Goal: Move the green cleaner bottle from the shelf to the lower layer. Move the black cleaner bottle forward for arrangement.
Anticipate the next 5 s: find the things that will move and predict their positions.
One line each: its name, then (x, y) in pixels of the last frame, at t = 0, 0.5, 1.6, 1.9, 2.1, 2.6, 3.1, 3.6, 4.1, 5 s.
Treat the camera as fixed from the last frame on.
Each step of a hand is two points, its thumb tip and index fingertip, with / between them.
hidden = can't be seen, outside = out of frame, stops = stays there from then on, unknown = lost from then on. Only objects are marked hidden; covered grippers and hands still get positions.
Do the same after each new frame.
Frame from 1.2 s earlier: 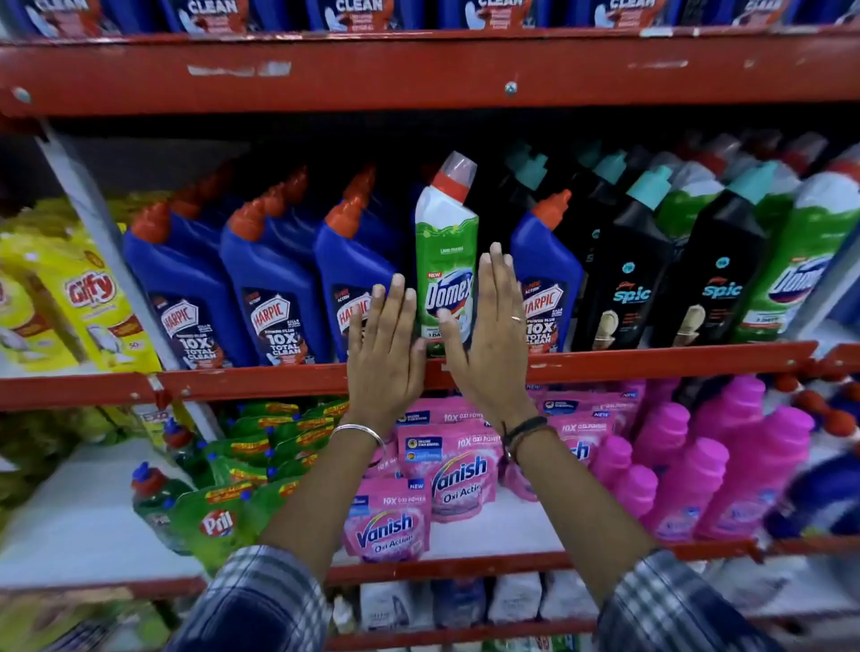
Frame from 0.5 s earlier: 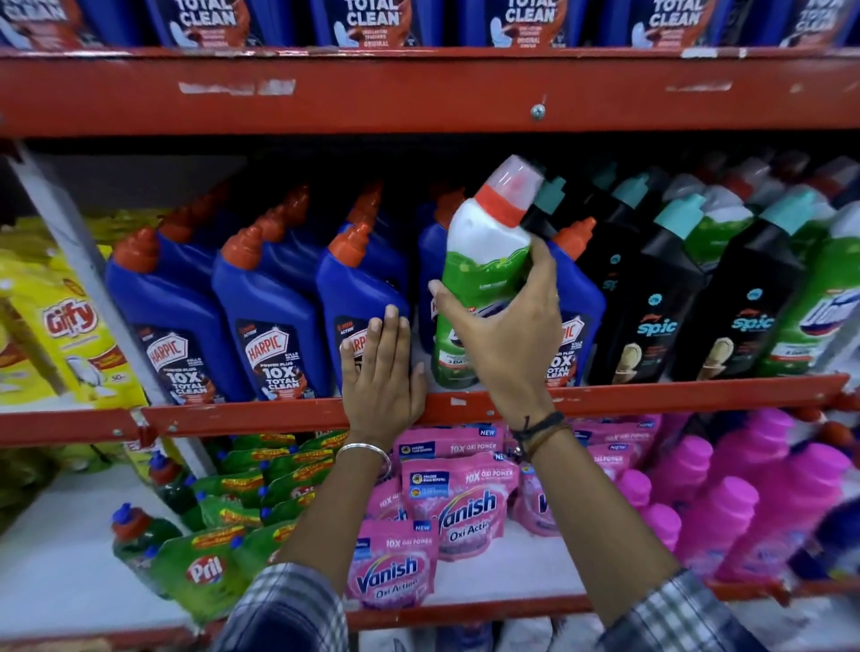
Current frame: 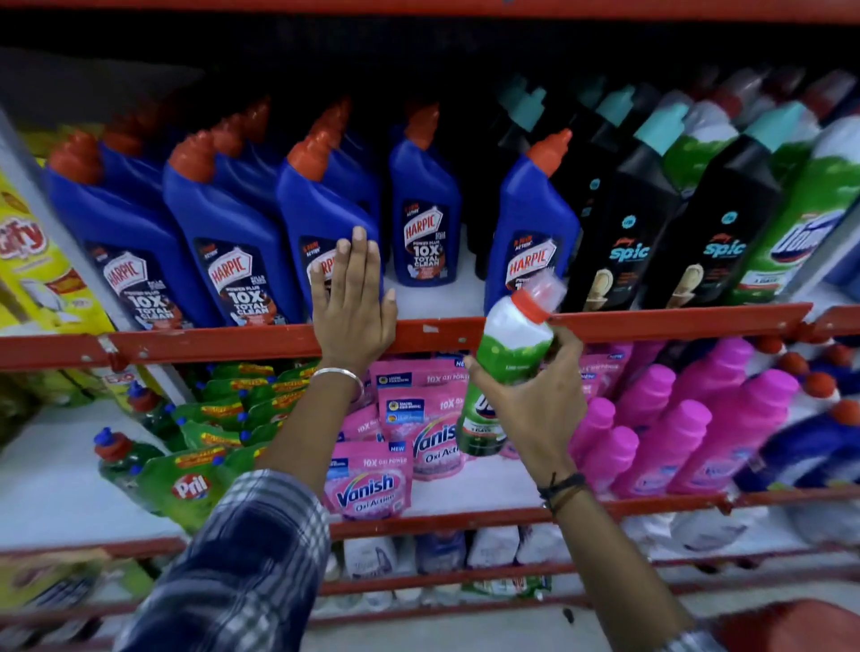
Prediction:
green and white Domex bottle: (507, 363) (486, 435) (482, 446) stops
blue Harpic bottle with orange cap: (532, 235) (532, 235) (533, 229) (509, 221) (461, 216) (431, 233) (437, 236) stops
black Spic bottle with teal cap: (720, 222) (720, 222) (720, 222) (720, 222) (720, 222) (720, 222) (720, 222) (725, 223) (751, 177) (527, 222)
right hand: (468, 359)/(544, 325) (457, 438)/(507, 408) (478, 281)/(569, 262) (458, 273)/(547, 249) (412, 266)/(506, 237) (387, 276)/(476, 255) (643, 259)/(691, 263) (669, 248)/(761, 243) (661, 215)/(778, 206) (483, 250)/(576, 231)

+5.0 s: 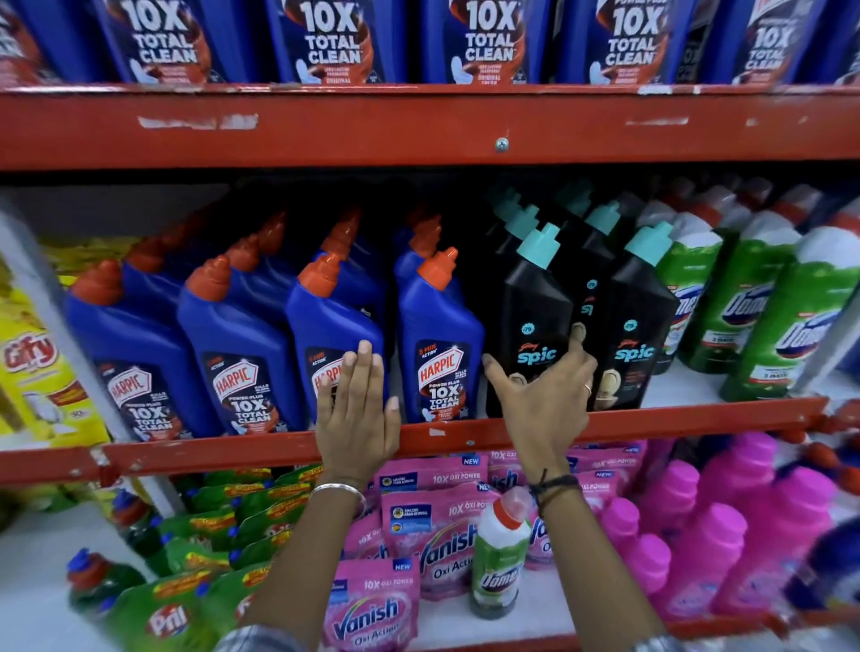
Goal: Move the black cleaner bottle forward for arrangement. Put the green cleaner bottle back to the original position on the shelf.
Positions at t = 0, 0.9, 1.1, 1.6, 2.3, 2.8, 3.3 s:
green and white Domex bottle: (501, 554) (501, 544) (500, 544) (606, 485) (787, 293) (725, 305) (740, 304)
left hand: (389, 390)/(370, 348) (388, 389)/(368, 349) (387, 388)/(363, 350) (386, 391)/(362, 350) (388, 390)/(367, 349) (387, 389)/(366, 349) (393, 372)/(377, 328)
right hand: (488, 353)/(579, 333) (465, 568)/(519, 539) (471, 572)/(515, 545) (562, 516)/(615, 484) (721, 315)/(820, 297) (679, 328)/(759, 310) (710, 312)/(763, 303)

